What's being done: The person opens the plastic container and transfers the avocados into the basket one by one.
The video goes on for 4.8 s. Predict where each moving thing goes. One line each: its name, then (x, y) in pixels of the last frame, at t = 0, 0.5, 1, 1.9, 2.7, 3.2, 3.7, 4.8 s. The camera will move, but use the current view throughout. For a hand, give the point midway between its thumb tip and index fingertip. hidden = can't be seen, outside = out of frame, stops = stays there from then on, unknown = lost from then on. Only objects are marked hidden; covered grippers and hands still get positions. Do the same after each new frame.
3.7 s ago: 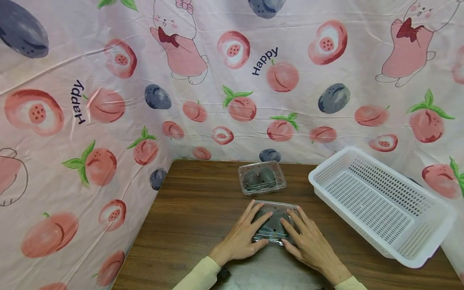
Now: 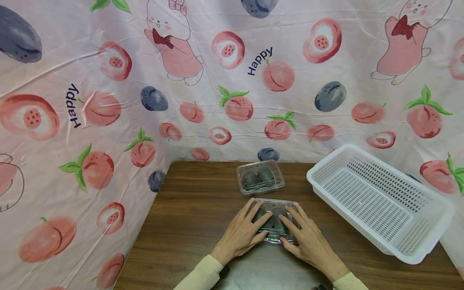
left hand: (261, 221) (261, 220) (261, 219) (261, 214) (256, 215) (254, 207) (250, 202) (249, 190)
right hand: (271, 225) (273, 225) (272, 225) (273, 222) (273, 221) (279, 213) (280, 206) (289, 210)

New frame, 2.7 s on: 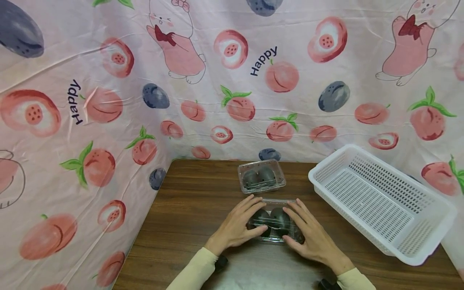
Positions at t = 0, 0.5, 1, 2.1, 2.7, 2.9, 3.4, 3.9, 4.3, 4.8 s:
clear plastic clamshell container: (275, 221) (275, 220) (274, 220) (274, 215) (275, 213) (275, 212) (274, 210) stops
left hand: (258, 214) (255, 207) (252, 202) (250, 190) (251, 184) (251, 182) (251, 177) (251, 174) stops
right hand: (275, 221) (281, 213) (281, 206) (291, 210) (284, 225) stops

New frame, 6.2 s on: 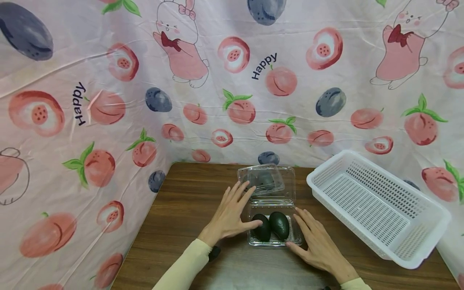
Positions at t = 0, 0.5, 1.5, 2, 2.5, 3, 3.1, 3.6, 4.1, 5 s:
left hand: (249, 204) (250, 216) unknown

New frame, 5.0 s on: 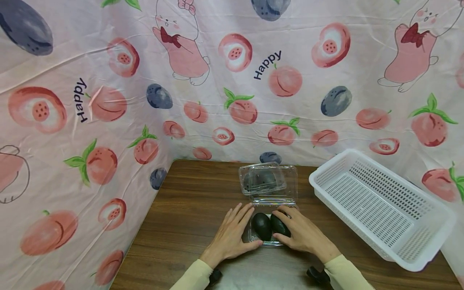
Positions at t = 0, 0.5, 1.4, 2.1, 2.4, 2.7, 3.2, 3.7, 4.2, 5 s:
dark green avocado: (281, 226) (280, 226) (279, 226) (281, 224) (282, 223) (284, 221) (289, 218) (298, 213) (308, 206) (328, 194)
right hand: (265, 222) (264, 222) (264, 222) (265, 222) (266, 221) (267, 218) (272, 215) (281, 211) (291, 205) (311, 192)

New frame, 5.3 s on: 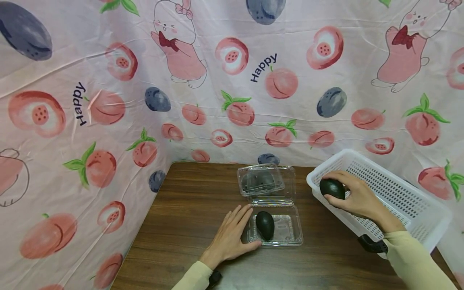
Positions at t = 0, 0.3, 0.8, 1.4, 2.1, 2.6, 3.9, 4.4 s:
dark green avocado: (332, 189) (337, 186) (346, 180) (350, 178) (352, 178) (351, 178) (352, 184) (350, 184)
right hand: (316, 188) (320, 185) (329, 178) (332, 175) (335, 174) (335, 175) (337, 181) (336, 181)

